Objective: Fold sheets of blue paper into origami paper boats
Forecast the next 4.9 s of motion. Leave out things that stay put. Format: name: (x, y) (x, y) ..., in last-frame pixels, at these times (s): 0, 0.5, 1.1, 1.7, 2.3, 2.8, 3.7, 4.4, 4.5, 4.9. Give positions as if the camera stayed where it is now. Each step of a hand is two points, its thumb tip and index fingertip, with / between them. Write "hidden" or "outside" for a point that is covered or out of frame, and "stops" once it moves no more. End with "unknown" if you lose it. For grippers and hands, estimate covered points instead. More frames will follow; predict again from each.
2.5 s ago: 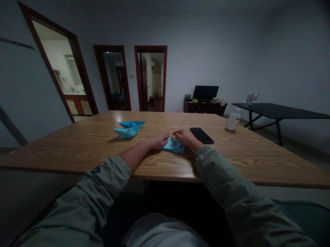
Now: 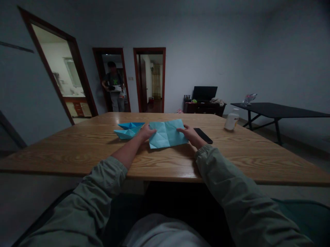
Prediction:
light blue origami paper sheet: (168, 134) (165, 142) (166, 142) (165, 142) (166, 141) (165, 142) (163, 142) (166, 142) (167, 141) (169, 140)
right hand: (178, 130)/(177, 128) (176, 140)/(171, 135) (170, 143)/(168, 141) (170, 147)/(169, 143) (173, 145)/(170, 140) (169, 142)/(171, 143) (170, 144)/(170, 142) (173, 140)/(170, 136) (176, 140)/(173, 135) (184, 136)/(185, 134)

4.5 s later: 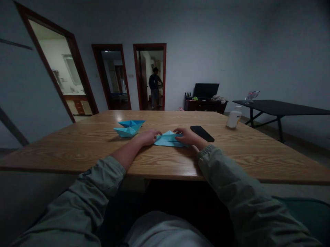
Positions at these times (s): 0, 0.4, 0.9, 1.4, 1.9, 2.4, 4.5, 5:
left hand: (156, 138)/(162, 136) (157, 139)/(161, 138) (158, 139)/(161, 138) (160, 140)/(160, 137) (170, 147)/(170, 139) (171, 145)/(171, 139) unknown
right hand: (177, 138)/(174, 133) (185, 134)/(186, 132) (182, 135)/(182, 135) (183, 138)/(182, 137) (180, 138)/(179, 136) (177, 134)/(178, 134) (175, 141)/(173, 136) (176, 137)/(175, 139)

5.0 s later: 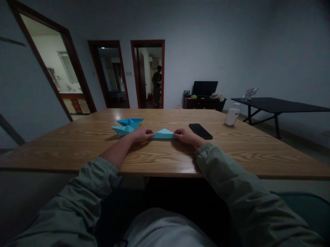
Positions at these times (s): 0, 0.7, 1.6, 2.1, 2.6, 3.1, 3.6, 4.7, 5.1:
left hand: (154, 136)/(154, 136) (152, 135)/(152, 136) (152, 134)/(152, 134) (155, 138)/(154, 136) (157, 129)/(156, 130) (160, 125)/(161, 117) (163, 143)/(168, 137) (161, 141)/(161, 139) (159, 135)/(161, 133)
right hand: (174, 135)/(174, 137) (178, 134)/(176, 131) (181, 134)/(179, 133) (179, 136)/(175, 136) (170, 137)/(175, 134) (173, 128)/(170, 123) (170, 139)/(167, 136) (171, 141)/(168, 140) (169, 134)/(169, 135)

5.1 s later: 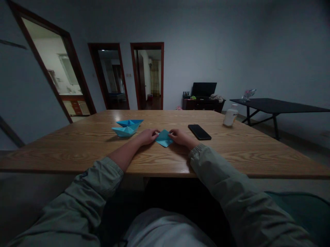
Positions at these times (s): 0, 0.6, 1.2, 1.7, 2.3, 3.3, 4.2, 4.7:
light blue origami paper sheet: (164, 138) (165, 139) (166, 131) (167, 131) (167, 127) (170, 124) (167, 126) (166, 126)
left hand: (158, 136)/(161, 134) (161, 137)/(159, 135) (163, 127)/(161, 122) (164, 130)/(164, 128) (163, 133)/(164, 128) (162, 129)/(161, 129) (157, 122)/(155, 118) (153, 120)/(153, 118)
right hand: (169, 135)/(169, 136) (170, 137)/(167, 130) (169, 124)/(168, 124) (170, 123)/(168, 124) (171, 122)/(169, 122) (174, 119)/(174, 119) (172, 126)/(172, 124) (175, 127)/(170, 124)

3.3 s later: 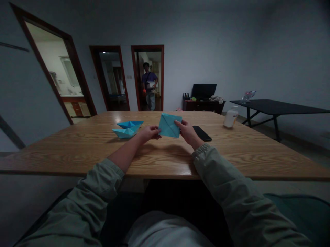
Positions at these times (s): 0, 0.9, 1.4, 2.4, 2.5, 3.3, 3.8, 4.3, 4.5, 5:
light blue origami paper sheet: (170, 126) (167, 127) (166, 127) (166, 130) (167, 129) (158, 132) (156, 134) (156, 136) (159, 138) (161, 138)
left hand: (162, 131)/(161, 131) (157, 124)/(155, 119) (153, 122)/(153, 120) (157, 127)/(153, 126) (157, 126)/(154, 125) (155, 124)/(153, 120) (156, 126)/(156, 123) (155, 129)/(154, 124) (159, 131)/(157, 126) (161, 130)/(159, 126)
right hand: (174, 121)/(174, 121) (173, 128)/(172, 125) (175, 129)/(170, 125) (175, 129)/(170, 126) (175, 129)/(170, 125) (169, 136)/(163, 134) (165, 141)/(158, 133) (165, 145)/(158, 133) (164, 137)/(162, 129) (164, 129)/(163, 128)

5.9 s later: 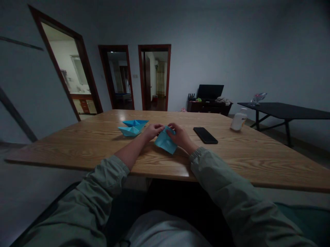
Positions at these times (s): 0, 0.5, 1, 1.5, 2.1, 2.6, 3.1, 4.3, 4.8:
light blue origami paper sheet: (166, 141) (166, 139) (167, 136) (169, 139) (170, 140) (169, 138) (169, 128) (172, 126) (169, 129)
left hand: (166, 128)/(165, 129) (166, 130)/(164, 125) (164, 133)/(163, 123) (163, 144)/(166, 137) (166, 137)/(166, 137) (165, 139)/(166, 136) (163, 122)/(161, 119) (167, 134)/(166, 126) (163, 125)/(162, 126)
right hand: (168, 131)/(168, 127) (169, 131)/(170, 125) (170, 134)/(171, 124) (174, 136)/(171, 133) (173, 136)/(173, 135) (173, 137)/(173, 137) (174, 128)/(177, 120) (177, 128)/(180, 118) (175, 129)/(175, 127)

